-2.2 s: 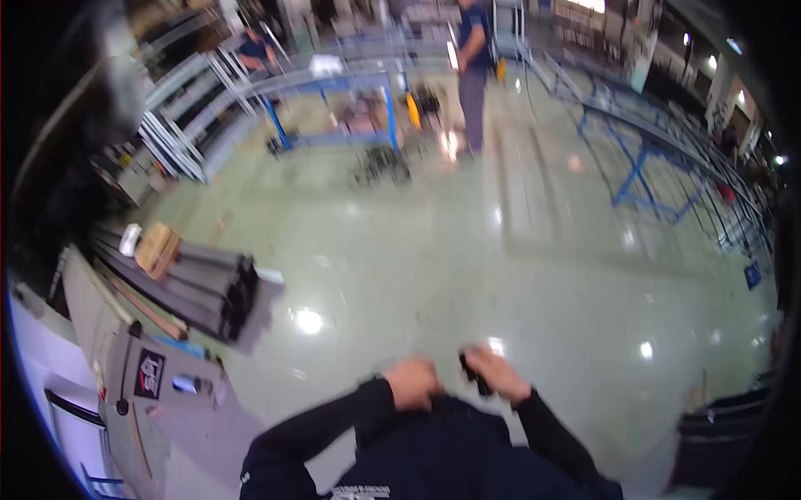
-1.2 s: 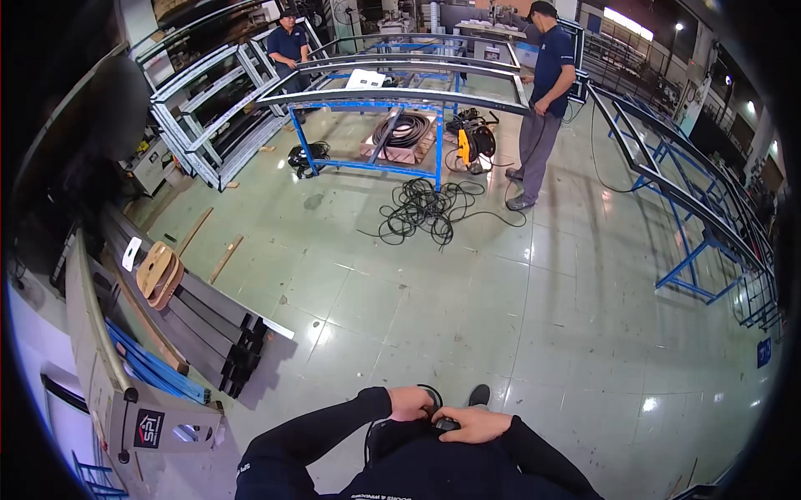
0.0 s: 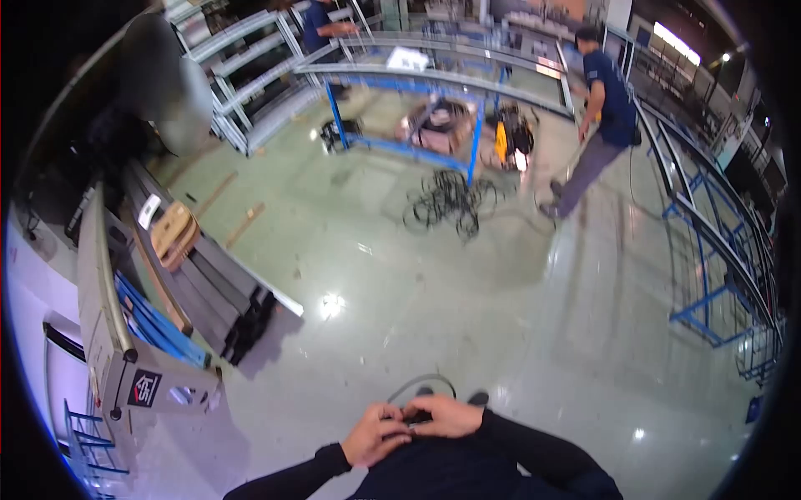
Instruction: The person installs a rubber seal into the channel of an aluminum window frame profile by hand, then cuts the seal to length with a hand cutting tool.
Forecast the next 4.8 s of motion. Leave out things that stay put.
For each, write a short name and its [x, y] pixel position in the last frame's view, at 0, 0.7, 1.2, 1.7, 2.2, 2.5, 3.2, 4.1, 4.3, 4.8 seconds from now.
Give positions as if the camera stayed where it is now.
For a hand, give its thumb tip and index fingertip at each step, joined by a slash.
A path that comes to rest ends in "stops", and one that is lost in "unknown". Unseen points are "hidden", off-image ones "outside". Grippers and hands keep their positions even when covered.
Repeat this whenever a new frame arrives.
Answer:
left hand: [409, 442]/[411, 433] [374, 431]/[376, 430] [363, 417]/[368, 426] [374, 432]/[375, 430] [369, 432]/[369, 427] [372, 435]/[374, 427] [373, 432]/[375, 422] [442, 412]/[442, 393] [449, 409]/[453, 400] [523, 367]/[517, 364]
right hand: [415, 431]/[406, 415] [392, 421]/[389, 409] [368, 436]/[377, 422] [370, 428]/[373, 422] [370, 432]/[372, 426] [377, 439]/[375, 429] [366, 427]/[370, 421] [455, 395]/[460, 394] [458, 396]/[455, 391] [588, 363]/[584, 362]

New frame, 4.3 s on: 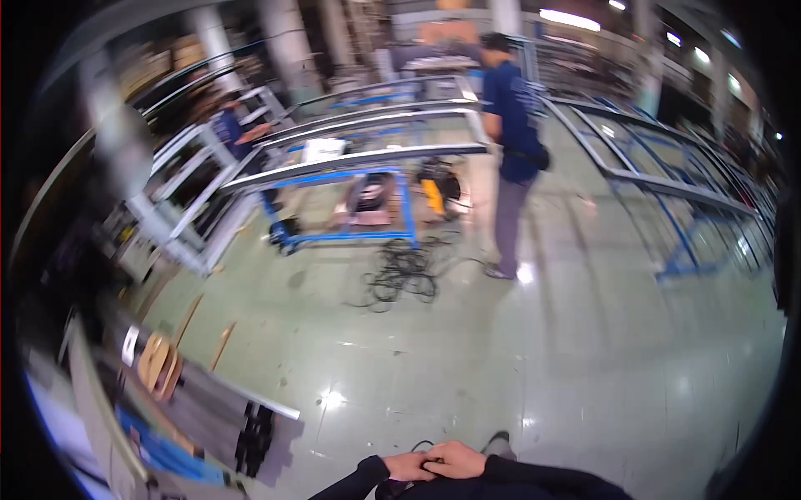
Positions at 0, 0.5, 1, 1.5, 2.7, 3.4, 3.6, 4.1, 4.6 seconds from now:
black rubber seal strip: [577, 194] [577, 194] [577, 194] hidden [595, 221] [567, 202] [570, 196] [594, 237] [582, 229]
left hand: [432, 476]/[437, 466] [490, 421]/[486, 419] [572, 323]/[565, 327] [649, 200]/[647, 197] [636, 163]/[633, 166] [628, 170]/[624, 171] [629, 170]/[624, 172] [632, 170]/[626, 172] [632, 182]/[628, 185]
right hand: [429, 466]/[427, 462] [558, 392]/[555, 392] [622, 304]/[618, 308] [617, 212]/[615, 214] [651, 166]/[651, 169] [644, 171]/[645, 171] [643, 172]/[643, 171] [638, 169]/[638, 171] [637, 179]/[636, 182]

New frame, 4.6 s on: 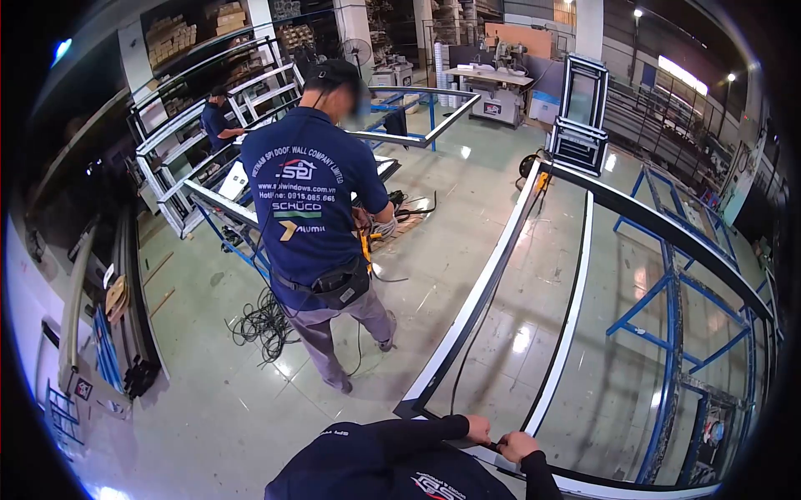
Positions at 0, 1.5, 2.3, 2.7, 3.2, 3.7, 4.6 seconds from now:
black rubber seal strip: [453, 400] [421, 431] [420, 448] [401, 435] [403, 437] [395, 430] [370, 408]
left hand: [487, 445]/[479, 440] [459, 480]/[448, 473] [438, 482]/[429, 476] [408, 469]/[401, 464] [400, 466]/[396, 460] [390, 458]/[390, 453] [374, 451]/[374, 446]
right hand: [498, 449]/[501, 447] [472, 487]/[487, 490] outside outside [456, 498]/outside outside [387, 459]/[394, 461]

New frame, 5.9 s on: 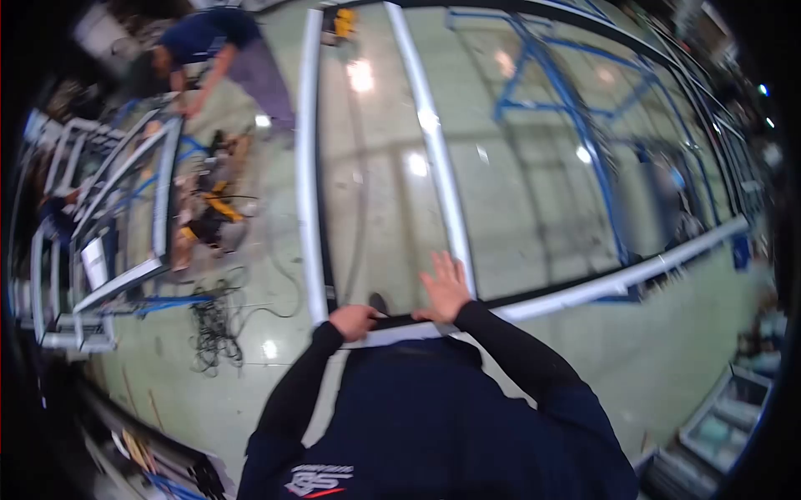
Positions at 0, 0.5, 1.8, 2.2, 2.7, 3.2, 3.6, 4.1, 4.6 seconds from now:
black rubber seal strip: [349, 294] [351, 288] [335, 254] [335, 260] [337, 261] [335, 257] [339, 254] [332, 266] [334, 256]
left hand: [372, 324]/[374, 320] [372, 324]/[372, 320] [330, 309]/[331, 305] [329, 314]/[331, 306] [329, 315]/[331, 308] [332, 316]/[336, 305] [332, 320]/[339, 304] [342, 330]/[345, 316] [330, 319]/[338, 304]
right hand: [417, 316]/[426, 274] [520, 296]/[541, 246] [354, 323]/[355, 319] [350, 322]/[350, 318] [350, 322]/[355, 318] stops

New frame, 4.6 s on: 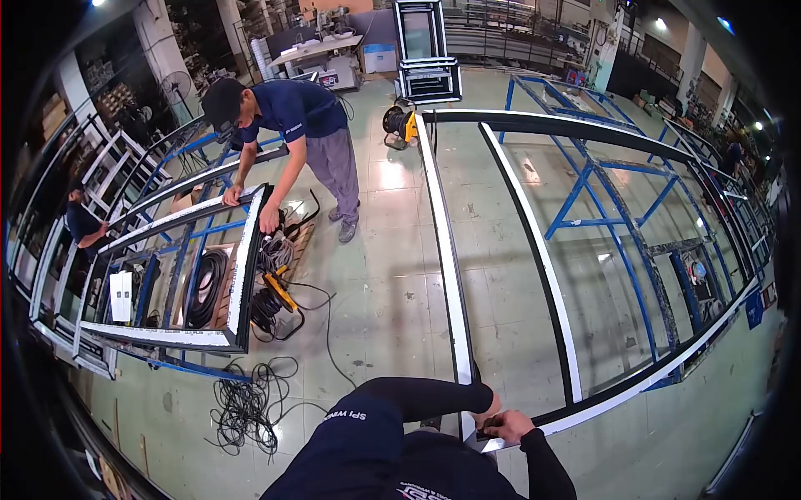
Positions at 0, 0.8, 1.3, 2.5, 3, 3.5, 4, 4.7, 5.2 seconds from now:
black rubber seal strip: [476, 371] [479, 370] [475, 372] [473, 375] [475, 382] [475, 387] stops
left hand: [475, 428]/[479, 414] [475, 423]/[474, 412] [476, 425]/[475, 415] [475, 430]/[475, 417] [484, 436]/[481, 423] [487, 436]/[482, 428] stops
right hand: [487, 433]/[491, 429] [492, 433]/[497, 431] [491, 435]/[497, 431] [497, 435]/[504, 430] [498, 435]/[509, 429] [506, 432]/[524, 428] [530, 425]/[536, 421] [500, 433]/[519, 426] [548, 420]/[554, 416]

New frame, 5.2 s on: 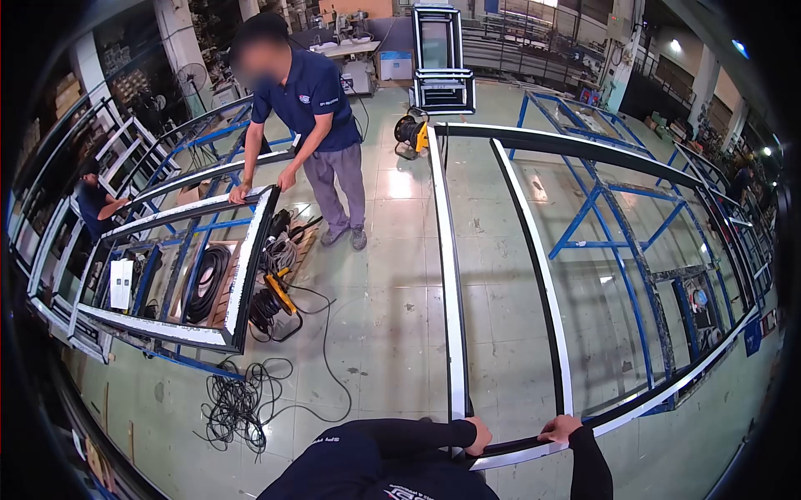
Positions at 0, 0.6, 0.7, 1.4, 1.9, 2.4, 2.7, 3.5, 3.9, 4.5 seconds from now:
black rubber seal strip: [469, 406] [471, 406] [471, 406] [469, 405] [467, 416] [475, 406] [474, 409] [480, 409] [484, 407] [470, 343]
left hand: [476, 450]/[473, 444] [478, 450]/[475, 445] [476, 450]/[473, 446] [498, 444]/[504, 425] [472, 453]/[447, 445] [473, 444]/[465, 452] [472, 445]/[464, 448] [489, 442]/[477, 443] [483, 443]/[461, 439] [405, 437]/[395, 428]
right hand: [539, 439]/[545, 435] [497, 449]/[517, 442] [488, 450]/[506, 442] [581, 426]/[588, 421] [574, 430]/[587, 420] [529, 441]/[537, 427] [551, 434]/[556, 427] [617, 406]/[617, 403] [552, 430]/[554, 424] [499, 392]/[494, 399]

